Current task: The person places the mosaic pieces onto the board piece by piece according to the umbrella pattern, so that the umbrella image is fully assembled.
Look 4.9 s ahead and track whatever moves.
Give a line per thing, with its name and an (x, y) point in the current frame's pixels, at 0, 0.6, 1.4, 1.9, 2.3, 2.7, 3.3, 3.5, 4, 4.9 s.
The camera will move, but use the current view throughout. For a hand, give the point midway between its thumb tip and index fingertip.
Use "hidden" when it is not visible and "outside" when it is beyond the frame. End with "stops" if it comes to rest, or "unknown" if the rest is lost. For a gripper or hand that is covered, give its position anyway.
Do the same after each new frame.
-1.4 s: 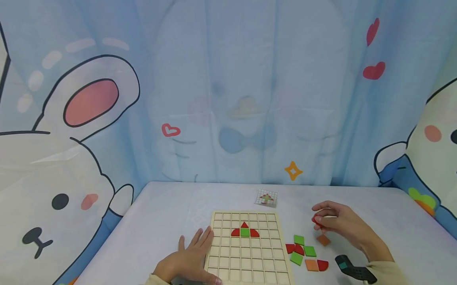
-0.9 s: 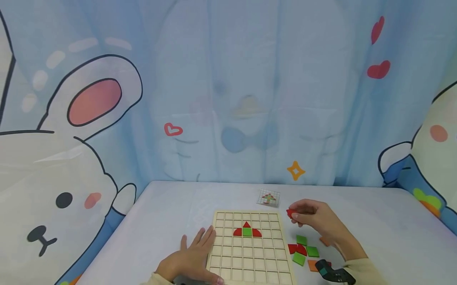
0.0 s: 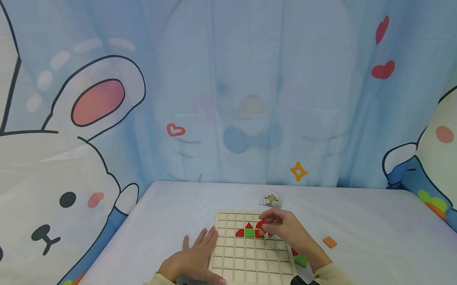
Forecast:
red quarter-circle tile: (261, 225) (237, 232) (231, 238) stops
right hand: (272, 219) (250, 226) (243, 232) (242, 235) (243, 235) (243, 235) (261, 217) (274, 209) (301, 212) (312, 236)

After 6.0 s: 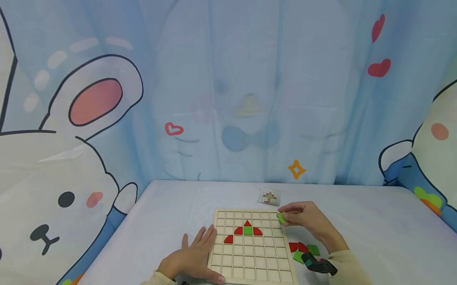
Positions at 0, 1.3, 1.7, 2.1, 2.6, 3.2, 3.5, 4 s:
green square tile: (281, 218) (243, 232) (240, 235) (238, 238) stops
right hand: (292, 210) (255, 226) (252, 230) (251, 233) (250, 233) (252, 227) (263, 219) (290, 212)

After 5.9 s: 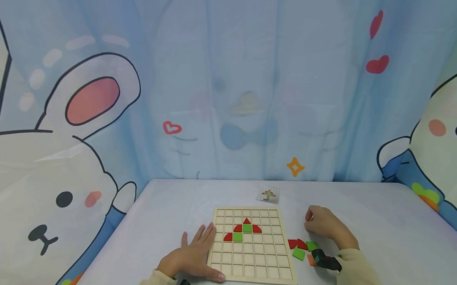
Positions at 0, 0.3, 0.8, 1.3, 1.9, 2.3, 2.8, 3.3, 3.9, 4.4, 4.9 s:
orange square tile: hidden (297, 214) (277, 212) (255, 220) (249, 232) (246, 236) stops
red quarter-circle tile: (302, 245) (302, 245) (302, 245) (302, 245) (302, 245) (302, 245) (302, 245) (302, 245) (302, 245) (300, 238) (298, 232)
right hand: (317, 221) (304, 212) (285, 203) (267, 214) (262, 228) (259, 231) (258, 231) (274, 219) (308, 229) stops

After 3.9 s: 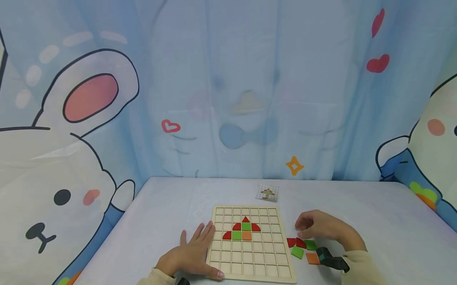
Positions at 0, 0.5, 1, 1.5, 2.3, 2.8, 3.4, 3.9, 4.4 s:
green square tile: (311, 245) (311, 245) (311, 245) (311, 245) (311, 245) (311, 245) (309, 234) (300, 223) (282, 220)
red quarter-circle tile: (301, 243) (298, 236) (297, 231) stops
right hand: (307, 228) (308, 230) (308, 229) (308, 225) (309, 225) (317, 236) (318, 229) (310, 217) (294, 215)

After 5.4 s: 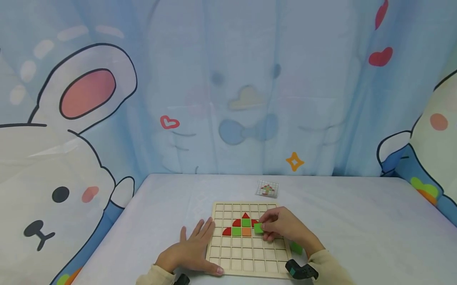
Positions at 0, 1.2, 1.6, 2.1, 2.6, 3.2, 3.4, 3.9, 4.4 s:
red quarter-circle tile: (297, 228) (297, 228) (297, 228) (296, 228) (295, 226) (295, 223) (296, 221) (285, 220) (274, 221)
right hand: (270, 223) (274, 223) (293, 214) (307, 221) (307, 223) (307, 220) (306, 216) (295, 215) (284, 216)

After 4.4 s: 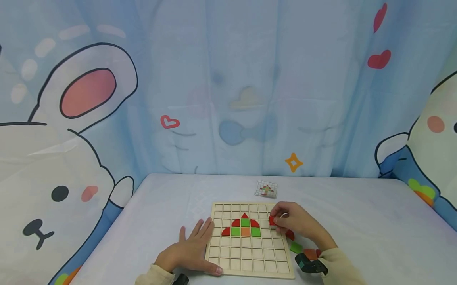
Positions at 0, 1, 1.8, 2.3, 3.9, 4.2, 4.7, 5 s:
red quarter-circle tile: (273, 221) (264, 231) stops
right hand: (283, 216) (276, 227) (276, 228) (278, 223) (305, 238) (303, 242) (303, 241) (300, 235)

